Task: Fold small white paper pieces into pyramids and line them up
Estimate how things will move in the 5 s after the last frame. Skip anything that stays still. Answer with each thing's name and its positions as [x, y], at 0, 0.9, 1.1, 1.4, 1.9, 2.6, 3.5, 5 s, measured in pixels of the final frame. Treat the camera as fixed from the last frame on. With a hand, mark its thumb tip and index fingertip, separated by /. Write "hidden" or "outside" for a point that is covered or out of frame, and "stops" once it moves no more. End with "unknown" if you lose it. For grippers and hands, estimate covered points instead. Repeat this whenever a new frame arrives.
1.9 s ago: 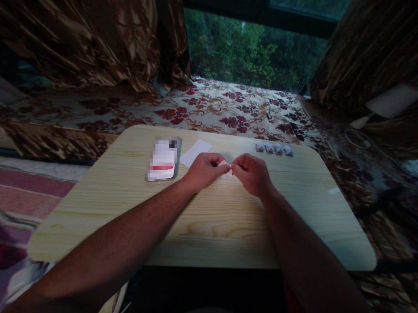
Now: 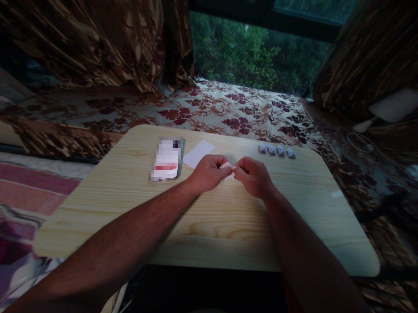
left hand: [234, 169]/[228, 175] [231, 170]/[230, 171] [232, 170]/[230, 172] [235, 169]/[231, 171] [235, 170]/[230, 173] [231, 166]/[229, 156] [233, 169]/[231, 156] [231, 166]/[229, 159]
right hand: [236, 170]/[237, 174] [236, 167]/[238, 169] [234, 167]/[238, 170] [235, 167]/[238, 171] [235, 169]/[238, 173] [237, 163]/[239, 162] [235, 167]/[236, 160] [234, 167]/[235, 161]

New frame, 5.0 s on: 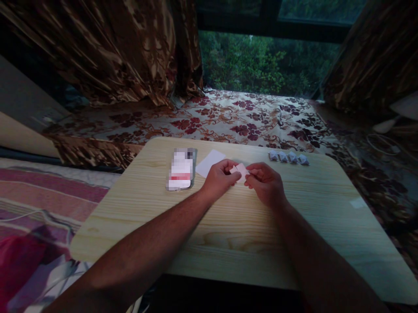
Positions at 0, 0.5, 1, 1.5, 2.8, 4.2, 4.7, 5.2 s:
small folded white paper: [240, 173] [238, 172] [237, 174] [239, 178] [237, 187] [240, 189] stops
left hand: [243, 175]/[241, 168] [242, 173]/[240, 167] [239, 175]/[241, 165] [241, 175]/[240, 168] [242, 182]/[241, 176] [244, 184]/[243, 178] [243, 188]/[244, 177] [243, 189]/[245, 176]
right hand: [246, 177]/[247, 170] [246, 178]/[243, 174] [245, 179]/[243, 176] [244, 180]/[241, 175] [245, 185]/[242, 183] [247, 184]/[245, 183] stops

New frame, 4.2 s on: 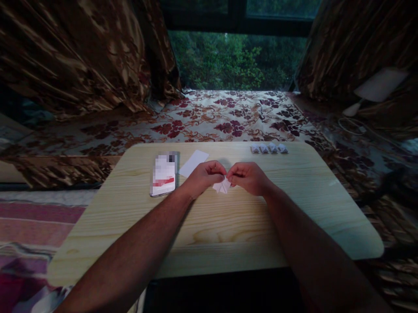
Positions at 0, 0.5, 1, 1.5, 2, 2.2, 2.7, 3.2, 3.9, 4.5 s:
small folded white paper: [223, 185] [223, 185] [223, 186] [223, 187] [225, 187] [226, 187] [227, 188] [227, 187] [228, 186] [225, 176]
left hand: [225, 180]/[225, 174] [225, 184]/[226, 173] [225, 184]/[227, 172] [226, 186]/[227, 173] [227, 184]/[228, 171] [228, 184]/[229, 171] [229, 185]/[230, 171] [230, 185]/[230, 172] [231, 183]/[230, 170] [229, 178]/[224, 163]
right hand: [228, 179]/[227, 179] [228, 182]/[228, 181] [228, 183]/[228, 182] [228, 183]/[228, 183] [228, 181]/[227, 181] [228, 180]/[228, 180] [228, 180]/[228, 180] [229, 180]/[228, 180] [232, 180]/[230, 171] [230, 174]/[231, 167]

